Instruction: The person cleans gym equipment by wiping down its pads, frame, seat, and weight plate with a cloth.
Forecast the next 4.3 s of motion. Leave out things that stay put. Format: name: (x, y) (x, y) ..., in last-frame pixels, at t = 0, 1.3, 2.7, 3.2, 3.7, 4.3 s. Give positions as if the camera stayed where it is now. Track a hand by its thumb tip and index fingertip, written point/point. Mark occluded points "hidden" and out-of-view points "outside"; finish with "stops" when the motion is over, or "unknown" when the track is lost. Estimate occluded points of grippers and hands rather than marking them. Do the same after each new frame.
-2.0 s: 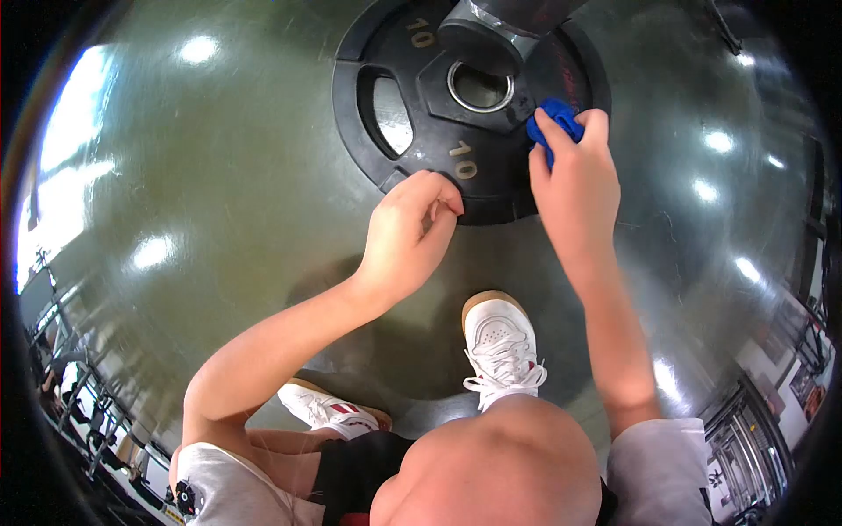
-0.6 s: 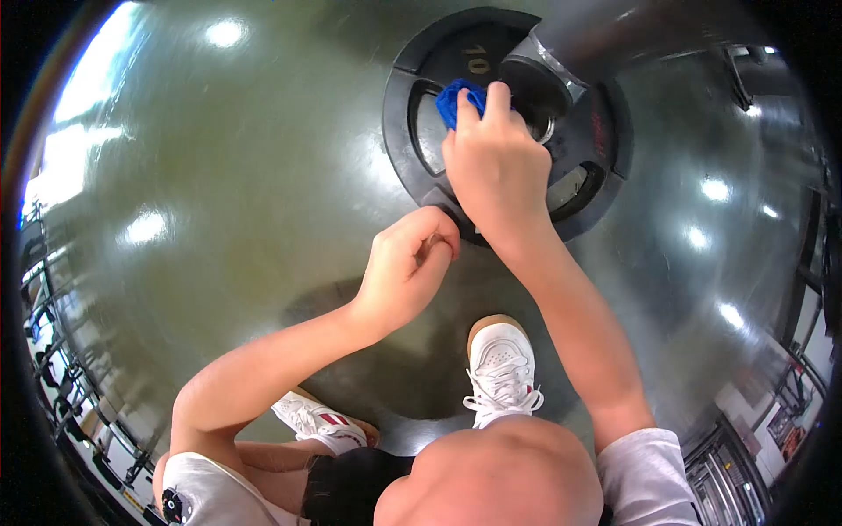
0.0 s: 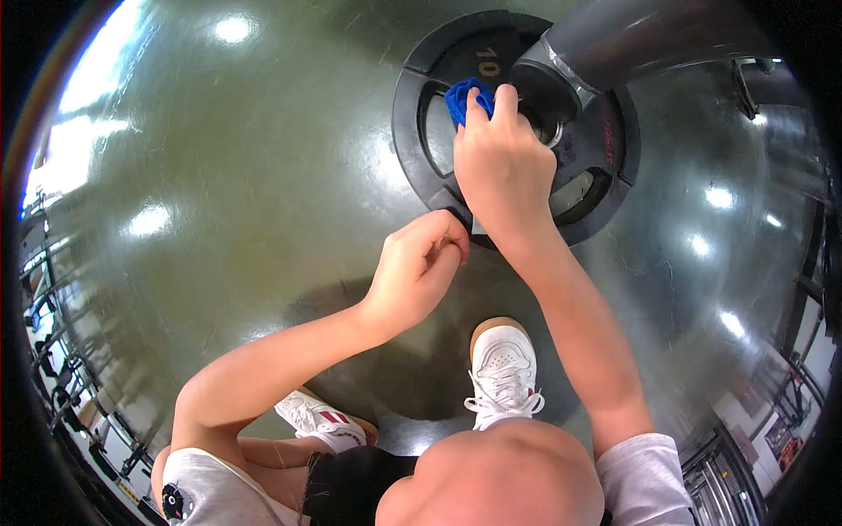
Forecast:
blue cleaning cloth: (467, 101) (471, 127) (508, 179) (441, 97) (409, 175) (419, 80)
left hand: (441, 248)/(454, 251) (421, 235)/(433, 238) (439, 265)/(448, 268) (439, 261)/(447, 265) (451, 282)/(460, 281) (468, 294)/(478, 297)
right hand: (473, 130)/(480, 99) (451, 171)/(461, 170) (517, 197)/(505, 156) (428, 90)/(426, 53) (432, 199)/(406, 182) (422, 98)/(420, 82)

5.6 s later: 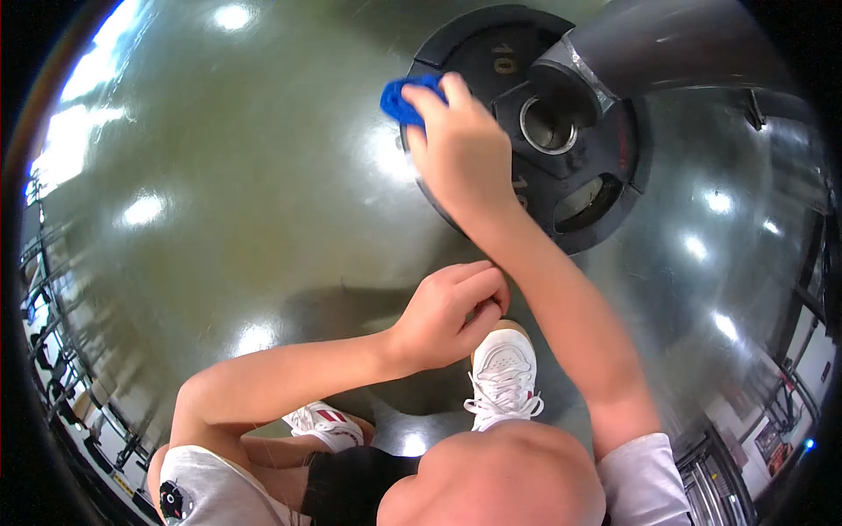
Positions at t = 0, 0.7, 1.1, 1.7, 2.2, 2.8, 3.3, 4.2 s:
blue cleaning cloth: (409, 99) outside (414, 61) (446, 17) (445, 200) (508, 263) (522, 339) (542, 269)
left hand: (485, 302)/(494, 305) (421, 191)/(444, 195) (444, 232)/(457, 231) (464, 246)/(476, 247) (478, 311)/(489, 316) (386, 242)/(399, 255) (386, 190)/(401, 204) (450, 244)/(456, 238)
right hand: (418, 126)/(413, 100) (504, 24)/(515, 21) (425, 91)/(432, 70) (455, 45)/(481, 5) (440, 168)/(432, 148) (533, 275)/(485, 260) (533, 301)/(523, 290) (529, 300)/(557, 252)

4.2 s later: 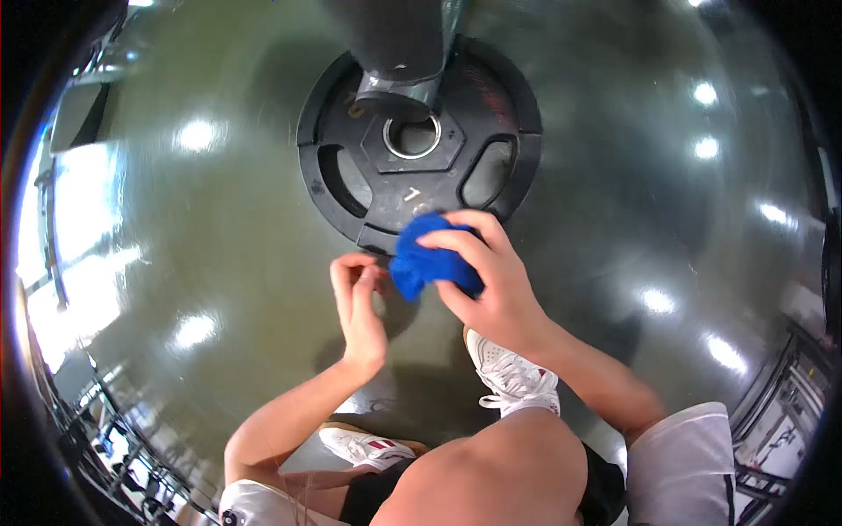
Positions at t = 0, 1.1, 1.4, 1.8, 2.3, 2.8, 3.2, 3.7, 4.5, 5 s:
blue cleaning cloth: (429, 258) (538, 142) (529, 176) (548, 141) (579, 129) (512, 80) (496, 62) (483, 33) (561, 204) (529, 224)
left hand: (368, 269)/(375, 262) (432, 252)/(433, 235) (438, 260)/(440, 240) (438, 256)/(440, 243) (439, 256)/(444, 244) (438, 259)/(442, 247) (446, 258)/(448, 247) (447, 263)/(451, 249) (446, 233)/(453, 227) (421, 251)/(418, 220)
right hand: (439, 287)/(426, 239) (524, 152)/(540, 129) (525, 184)/(531, 163) (538, 143)/(555, 131) (564, 132)/(585, 123) (491, 127)/(479, 96) (461, 104)/(450, 87) (483, 39)/(494, 16) (574, 187)/(551, 165) (568, 187)/(521, 171)

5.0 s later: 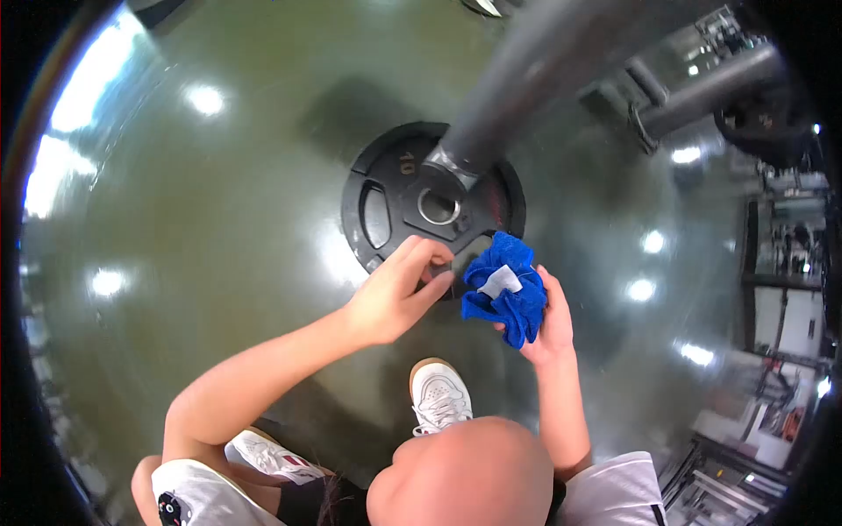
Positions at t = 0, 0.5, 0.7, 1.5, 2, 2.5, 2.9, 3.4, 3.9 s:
blue cleaning cloth: (505, 288) (291, 228) (192, 9) hidden hidden hidden hidden hidden hidden
left hand: (445, 278)/(448, 259) (241, 191)/(234, 173) (92, 81)/(96, 89) unknown
right hand: (537, 270)/(510, 255) (340, 247)/(353, 220) (260, 108)/(292, 108) unknown

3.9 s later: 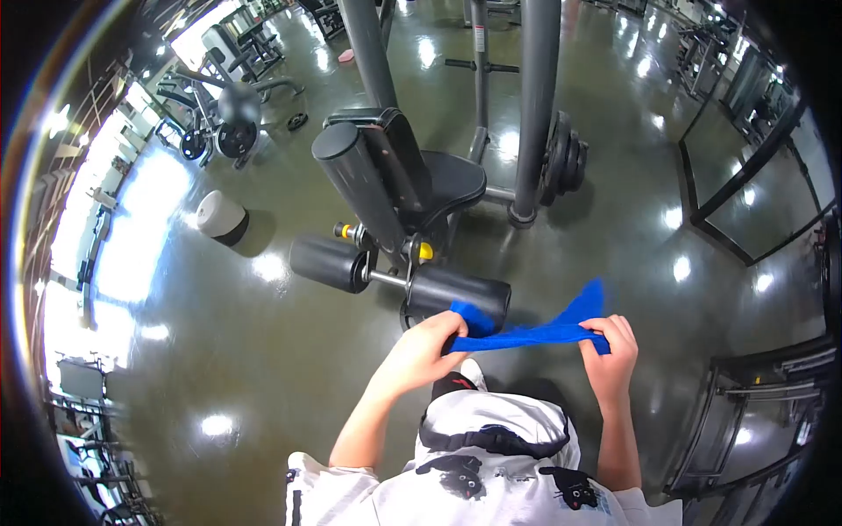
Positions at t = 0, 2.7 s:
blue cleaning cloth: (529, 333) (645, 128)
left hand: (465, 354)/(457, 337) (793, 137)/(794, 124)
right hand: (584, 335)/(589, 329) (648, 127)/(650, 123)

